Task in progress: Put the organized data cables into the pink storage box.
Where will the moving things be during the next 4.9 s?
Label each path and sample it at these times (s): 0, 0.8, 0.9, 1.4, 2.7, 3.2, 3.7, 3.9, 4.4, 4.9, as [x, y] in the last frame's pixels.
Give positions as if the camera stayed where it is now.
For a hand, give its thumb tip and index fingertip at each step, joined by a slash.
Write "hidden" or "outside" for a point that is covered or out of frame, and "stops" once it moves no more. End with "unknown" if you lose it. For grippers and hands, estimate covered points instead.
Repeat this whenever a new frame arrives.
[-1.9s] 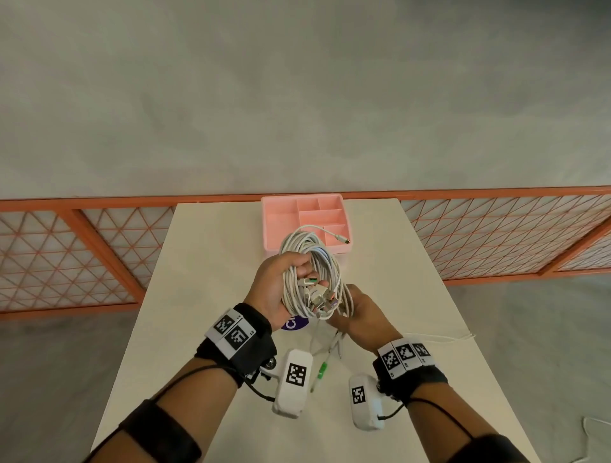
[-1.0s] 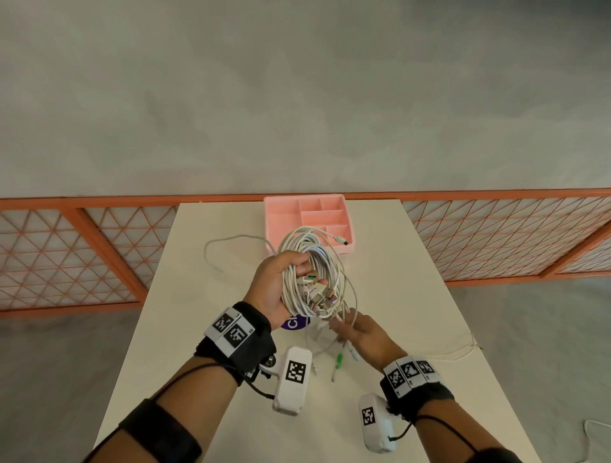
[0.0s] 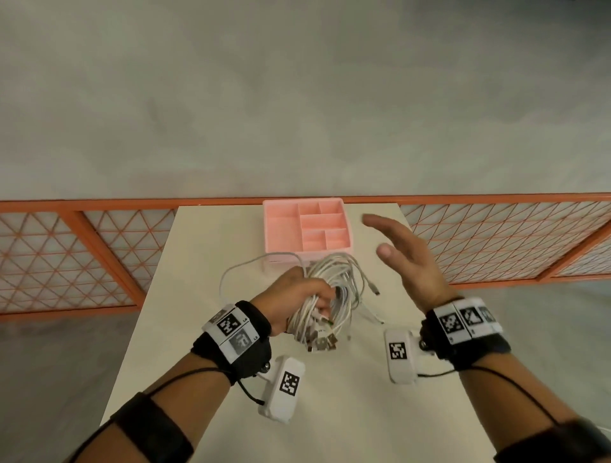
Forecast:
coiled bundle of white data cables: [327, 299] [323, 320] [322, 320] [321, 321] [328, 301] [329, 287] [331, 279] [333, 279] [328, 275] [317, 277]
left hand: [334, 296]/[326, 298] [326, 320]/[322, 319] [324, 322]/[317, 321] [322, 320]/[317, 317] [337, 292]/[336, 289] [333, 271]/[330, 268] [333, 263]/[327, 266] [335, 262]/[330, 269] [329, 257]/[330, 260] [325, 267]/[320, 260]
right hand: [380, 247]/[365, 224] [328, 328]/[311, 295] [332, 321]/[319, 291] [332, 303]/[327, 288] [343, 267]/[349, 258] unknown

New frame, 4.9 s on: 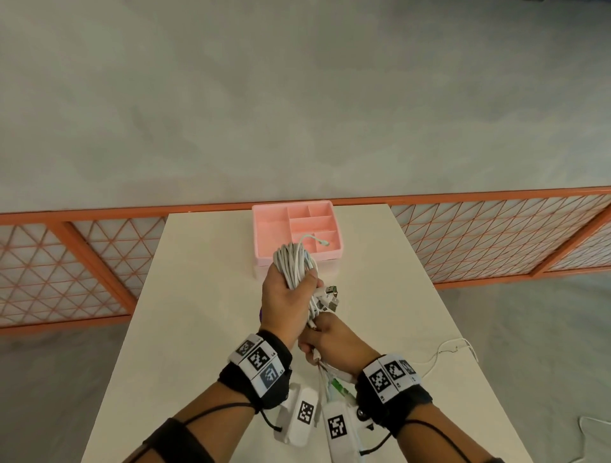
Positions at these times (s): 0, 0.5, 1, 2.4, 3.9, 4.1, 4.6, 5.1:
coiled bundle of white data cables: [304, 280] [290, 284] [283, 294] [286, 307] [310, 309] [309, 308] [303, 290] [293, 285]
left hand: [311, 270]/[307, 263] [305, 282]/[289, 261] [305, 293]/[283, 274] [314, 335]/[301, 299] [314, 302]/[323, 298] [308, 299]/[313, 303] [295, 273]/[308, 271] [280, 267]/[298, 263]
right hand: [299, 337]/[305, 348] [302, 339]/[293, 336] [305, 327]/[291, 328] [315, 325]/[305, 339] [333, 266]/[323, 278] [333, 270]/[321, 286] [338, 278]/[320, 284] [324, 299]/[310, 295]

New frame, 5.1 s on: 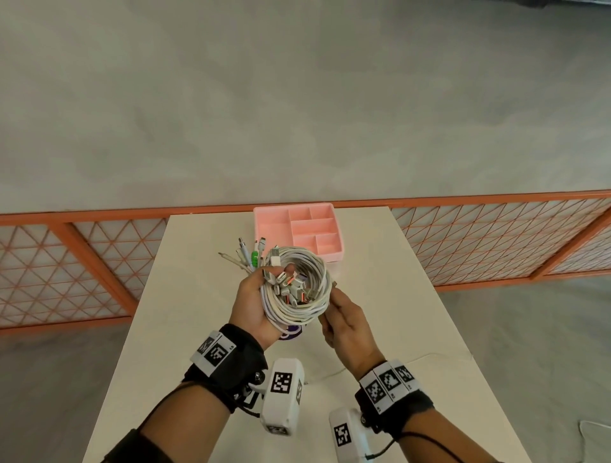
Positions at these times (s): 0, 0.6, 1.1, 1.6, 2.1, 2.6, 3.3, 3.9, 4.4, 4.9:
coiled bundle of white data cables: [295, 288] [284, 287] [312, 317] [315, 317] [301, 301] [274, 273] [308, 322] [299, 319] [294, 295] [299, 313]
left hand: [283, 270]/[301, 266] [284, 278]/[284, 281] [304, 287]/[315, 301] [314, 282]/[325, 287] [293, 271]/[307, 285] [262, 243]/[268, 250] [303, 288]/[317, 294] [300, 295]/[307, 300] [283, 270]/[296, 280] [300, 303]/[300, 300]
right hand: [326, 302]/[312, 298] [287, 347]/[293, 342] [295, 307]/[291, 307] [303, 281]/[305, 275] [321, 266]/[323, 286] [293, 327]/[297, 336] [289, 274]/[293, 276] [317, 281]/[312, 291] [324, 257]/[291, 277] [307, 307]/[303, 295]

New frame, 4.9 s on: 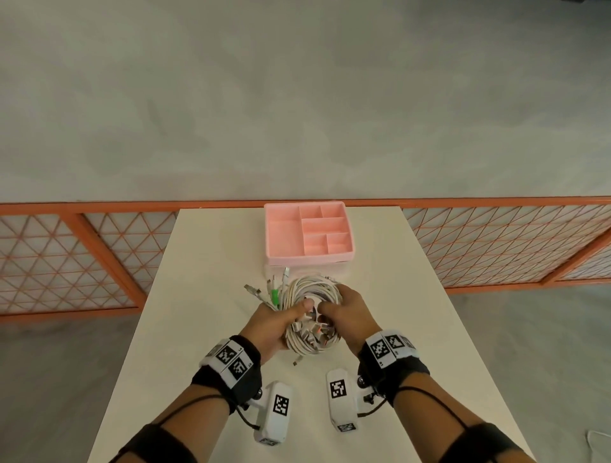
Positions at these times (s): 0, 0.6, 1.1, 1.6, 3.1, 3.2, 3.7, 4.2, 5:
coiled bundle of white data cables: [310, 313] [305, 326] [305, 331] [307, 325] [309, 341] [305, 345] [290, 335] [270, 328] [276, 339]
left hand: [312, 304]/[311, 300] [304, 322]/[298, 321] [305, 335]/[308, 338] [308, 326]/[310, 328] [305, 332]/[306, 330] [301, 334]/[303, 330] [292, 331]/[287, 327] [264, 322]/[260, 329] [269, 335]/[266, 338]
right hand: [319, 307]/[314, 295] [312, 328]/[306, 319] [313, 336]/[306, 324] [311, 326]/[309, 317] [304, 321]/[310, 329] [301, 324]/[307, 332] [289, 317]/[290, 318] [313, 272]/[308, 278] [313, 297]/[309, 305]

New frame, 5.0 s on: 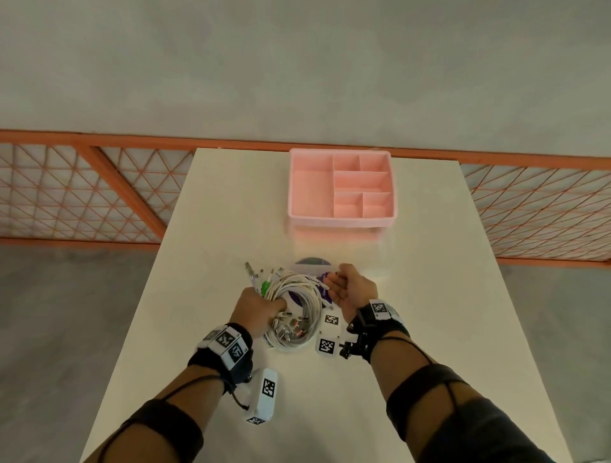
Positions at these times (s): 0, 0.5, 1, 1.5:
coiled bundle of white data cables: [292, 309] [334, 265] [341, 258] [347, 254]
translucent drawer of the pink storage box: [337, 251] [341, 264] stops
left hand: [284, 305]/[281, 307] [331, 258]/[324, 264] unknown
right hand: [338, 267]/[333, 275] [343, 290]/[334, 289] unknown

